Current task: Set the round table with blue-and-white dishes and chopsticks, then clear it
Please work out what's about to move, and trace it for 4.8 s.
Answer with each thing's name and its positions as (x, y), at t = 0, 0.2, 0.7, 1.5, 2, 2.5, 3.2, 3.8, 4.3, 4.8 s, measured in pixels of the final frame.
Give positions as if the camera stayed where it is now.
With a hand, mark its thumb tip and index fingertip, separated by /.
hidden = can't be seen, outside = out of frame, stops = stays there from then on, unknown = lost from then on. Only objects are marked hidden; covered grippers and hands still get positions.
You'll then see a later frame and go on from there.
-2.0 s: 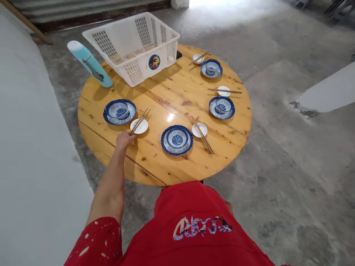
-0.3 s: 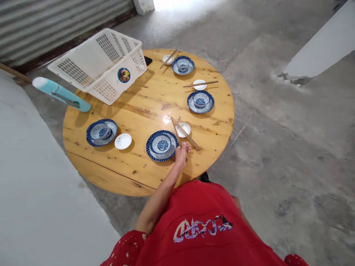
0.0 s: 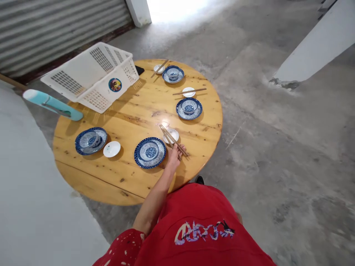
brown wooden chopsticks: (168, 138) (171, 138) (200, 127) (247, 103) (229, 77) (215, 74) (199, 82) (192, 84) (196, 77) (205, 49)
left hand: (179, 141)/(181, 141) (178, 141)/(182, 143) (210, 136)/(210, 143) (245, 116)/(241, 122) (222, 99)/(215, 97) unknown

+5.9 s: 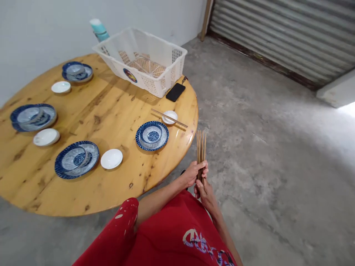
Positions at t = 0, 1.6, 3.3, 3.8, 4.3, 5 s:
brown wooden chopsticks: (201, 155) (167, 115) (180, 116) (177, 122) (172, 99) (172, 88)
left hand: (207, 163)/(206, 168) (173, 110)/(179, 116) unknown
right hand: (198, 180)/(195, 185) (187, 126)/(189, 127) (172, 121)/(170, 121) (170, 125)/(171, 128) (164, 104)/(167, 108) (167, 83)/(169, 90)

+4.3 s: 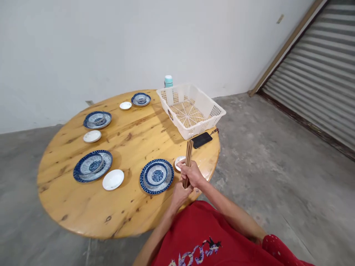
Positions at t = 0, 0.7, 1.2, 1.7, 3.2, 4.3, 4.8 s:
brown wooden chopsticks: (188, 161) (196, 148) (205, 139) (202, 136) (203, 113) stops
right hand: (177, 165)/(180, 167) (188, 149)/(189, 151) (206, 147)/(206, 151) (201, 145)/(202, 148) (203, 119)/(204, 120) (205, 118)/(206, 119) (206, 113)/(209, 114)

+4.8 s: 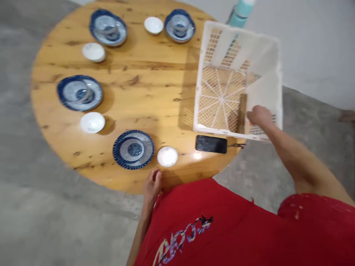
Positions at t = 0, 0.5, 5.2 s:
left hand: (159, 173)/(160, 172) (151, 178)/(154, 177) unknown
right hand: (248, 115)/(251, 119) (221, 153)/(218, 145) outside

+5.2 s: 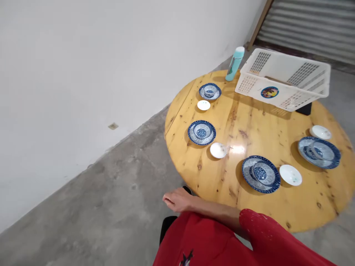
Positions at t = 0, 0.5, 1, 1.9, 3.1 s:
right hand: (166, 203)/(165, 205) (158, 172)/(157, 172) (141, 140)/(141, 141) (164, 106)/(163, 107) (209, 93)/(207, 97)

